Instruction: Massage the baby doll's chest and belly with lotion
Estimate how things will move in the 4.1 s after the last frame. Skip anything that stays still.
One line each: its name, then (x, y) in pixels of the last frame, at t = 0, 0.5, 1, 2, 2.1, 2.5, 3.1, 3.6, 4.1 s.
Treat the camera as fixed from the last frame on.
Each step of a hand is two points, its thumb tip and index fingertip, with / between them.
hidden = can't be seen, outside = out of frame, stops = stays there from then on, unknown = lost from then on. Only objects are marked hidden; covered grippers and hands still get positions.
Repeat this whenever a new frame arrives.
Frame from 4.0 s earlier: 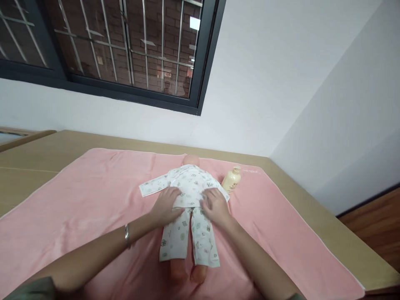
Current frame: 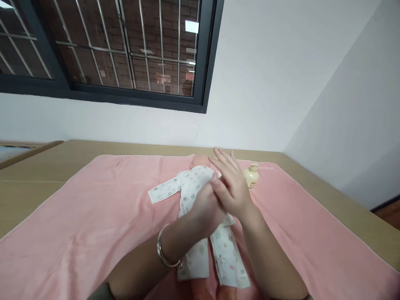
baby doll in white patterned pajamas: (195, 198) (203, 208) (204, 209) (205, 203) (205, 202) (204, 201) (204, 206) stops
right hand: (213, 176)/(205, 155) (196, 177)/(194, 168) (202, 173)/(206, 167) (205, 173)/(203, 168) (205, 173)/(203, 168) (204, 174)/(208, 170) stops

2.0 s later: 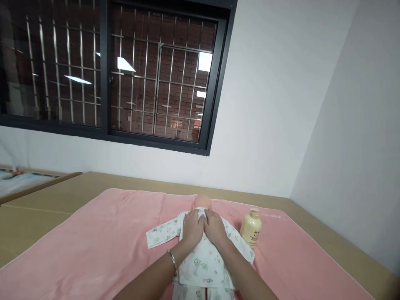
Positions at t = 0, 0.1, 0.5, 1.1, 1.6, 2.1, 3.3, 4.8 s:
right hand: (205, 216)/(203, 210) (204, 216)/(203, 210) (204, 216)/(208, 213) (204, 216)/(208, 216) (204, 217)/(208, 216) (205, 216)/(208, 216) (206, 217)/(208, 216) (206, 216)/(208, 213)

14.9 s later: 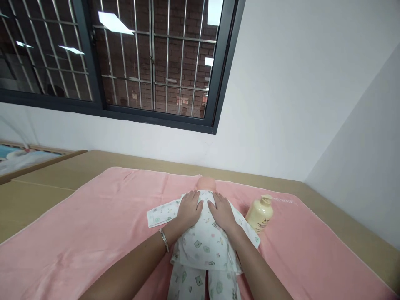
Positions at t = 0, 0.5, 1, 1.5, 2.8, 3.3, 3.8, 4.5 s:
left hand: (201, 200)/(201, 192) (201, 200)/(202, 193) (200, 200)/(202, 193) (200, 200)/(202, 193) (199, 202)/(204, 196) (197, 200)/(198, 190) (194, 198)/(188, 185) (224, 185)/(235, 185)
right hand: (209, 200)/(212, 193) (210, 201)/(213, 194) (210, 201)/(213, 194) (210, 201)/(212, 193) (209, 203)/(213, 195) (211, 199)/(214, 186) (205, 202)/(207, 190) (263, 184)/(256, 189)

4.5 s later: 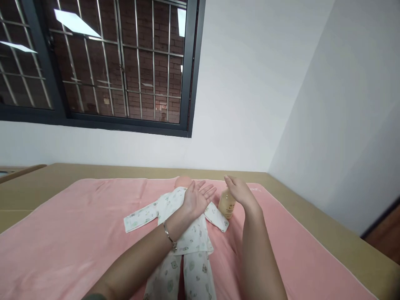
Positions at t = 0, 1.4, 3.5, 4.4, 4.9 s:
left hand: (196, 180)/(206, 180) (166, 181)/(181, 182) unknown
right hand: (225, 175)/(222, 180) (159, 221)/(164, 195) (165, 240)/(166, 203) (180, 200)/(175, 193) (183, 197)/(184, 190)

